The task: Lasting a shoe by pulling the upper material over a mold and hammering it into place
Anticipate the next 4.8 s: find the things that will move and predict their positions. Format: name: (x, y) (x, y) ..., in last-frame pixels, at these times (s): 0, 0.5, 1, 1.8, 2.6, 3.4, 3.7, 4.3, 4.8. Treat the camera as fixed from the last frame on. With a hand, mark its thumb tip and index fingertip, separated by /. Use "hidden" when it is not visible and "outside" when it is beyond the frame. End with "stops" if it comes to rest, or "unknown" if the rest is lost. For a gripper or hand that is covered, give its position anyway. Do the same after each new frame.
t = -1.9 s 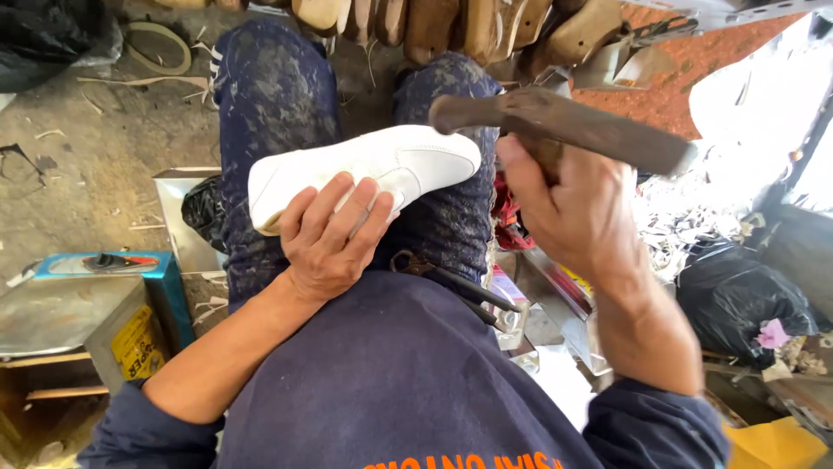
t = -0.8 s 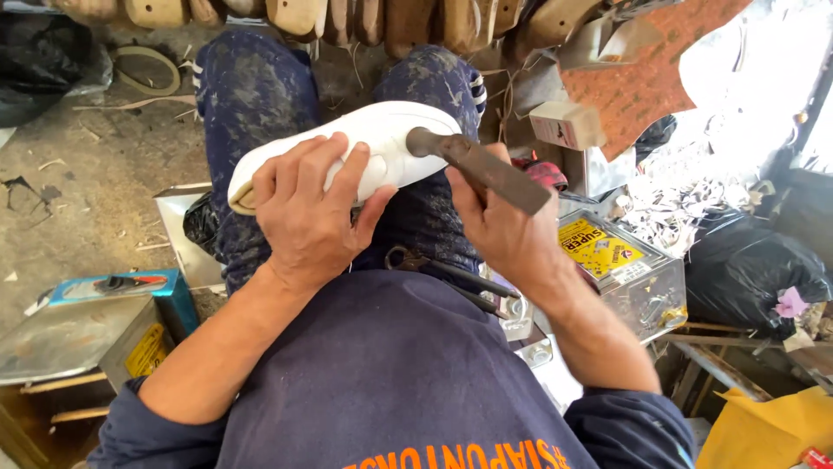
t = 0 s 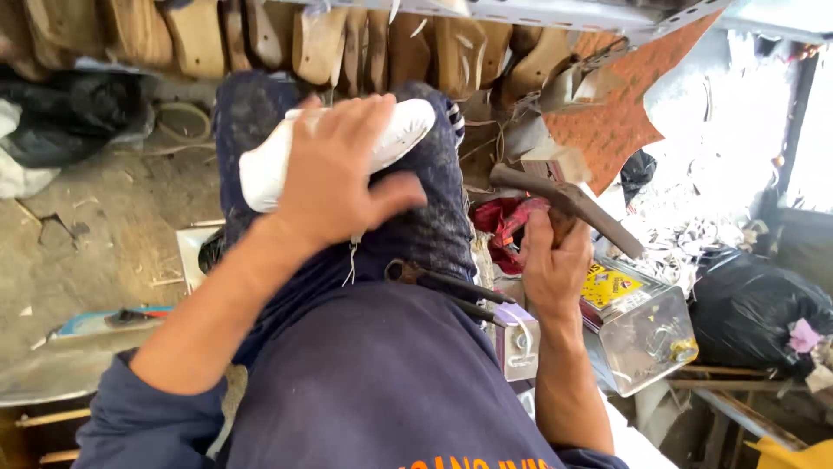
white shoe on a last: (336, 149) (340, 146) (337, 144) (335, 143) (360, 185) (341, 168) (318, 169) (276, 158) (272, 154)
cobbler's hammer with wooden handle: (564, 208) (532, 172) (466, 169) (521, 111) (529, 234) (475, 217) (448, 233) (418, 173) (386, 200)
left hand: (411, 168)/(376, 90) (430, 141)/(407, 118) (430, 154)/(407, 121) (428, 148)/(404, 127) (399, 246)/(386, 193) (353, 217)/(340, 169) (317, 210)/(310, 167) (182, 129)/(276, 145) (170, 127)/(257, 143)
right hand: (537, 209)/(541, 200) (507, 188)/(519, 157) (457, 182)/(464, 158) (503, 141)/(505, 146) (497, 246)/(508, 213) (464, 234)/(462, 237) (430, 245)/(436, 239) (379, 183)/(386, 181) (359, 207)/(377, 199)

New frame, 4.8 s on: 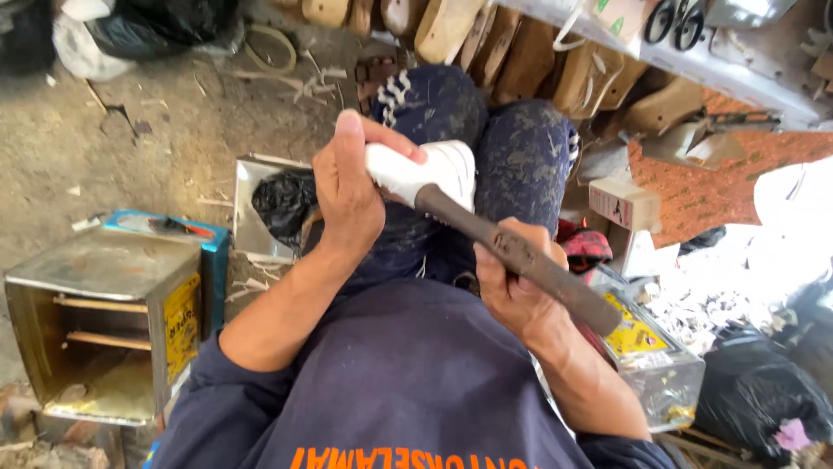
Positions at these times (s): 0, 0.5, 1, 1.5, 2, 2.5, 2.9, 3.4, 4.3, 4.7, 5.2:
white shoe on a last: (424, 175) (362, 168) (395, 164) (413, 157) (423, 164) (390, 126) (379, 130) (398, 108) (415, 106) (409, 106) (402, 107)
cobbler's hammer with wooden handle: (518, 254) (690, 98) (705, 18) stops
black-handled metal pincers: (467, 283) (467, 283) (467, 283) (530, 301) (479, 258) (475, 257) (518, 249) outside outside outside outside
left hand: (343, 123)/(410, 158) (225, 118)/(304, 125) (277, 110)/(370, 96) (399, 117)/(404, 65) (422, 146)/(443, 91) (337, 79)/(359, 53) (333, 86)/(370, 44) (353, 86)/(368, 38) (377, 92)/(388, 44) (374, 97)/(382, 47) (367, 96)/(380, 48)
right hand: (481, 246)/(496, 242) (661, 122)/(677, 94) (598, 207)/(606, 190) (522, 308)/(530, 287) (493, 265)/(465, 250) (489, 268)/(480, 258) (507, 266)/(516, 251) (788, 134)/(813, 124) outside outside outside

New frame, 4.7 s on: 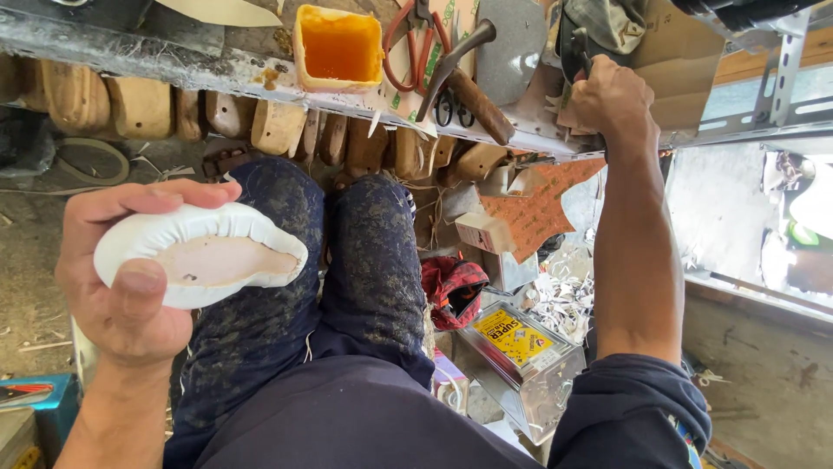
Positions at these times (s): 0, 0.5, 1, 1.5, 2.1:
white shoe on a last: (202, 254) (194, 257) (240, 256) (258, 270) (219, 269)
black-handled metal pincers: (582, 68) (592, 85) outside hidden (372, 306)
left hand: (150, 267)/(161, 205) (142, 268)/(158, 208) (171, 267)/(272, 192) (232, 292)/(305, 225) (126, 272)/(239, 197)
right hand: (584, 78)/(592, 83) (593, 78)/(600, 85) (386, 334)/(360, 332) (371, 345)/(363, 341) (426, 272)/(425, 261)

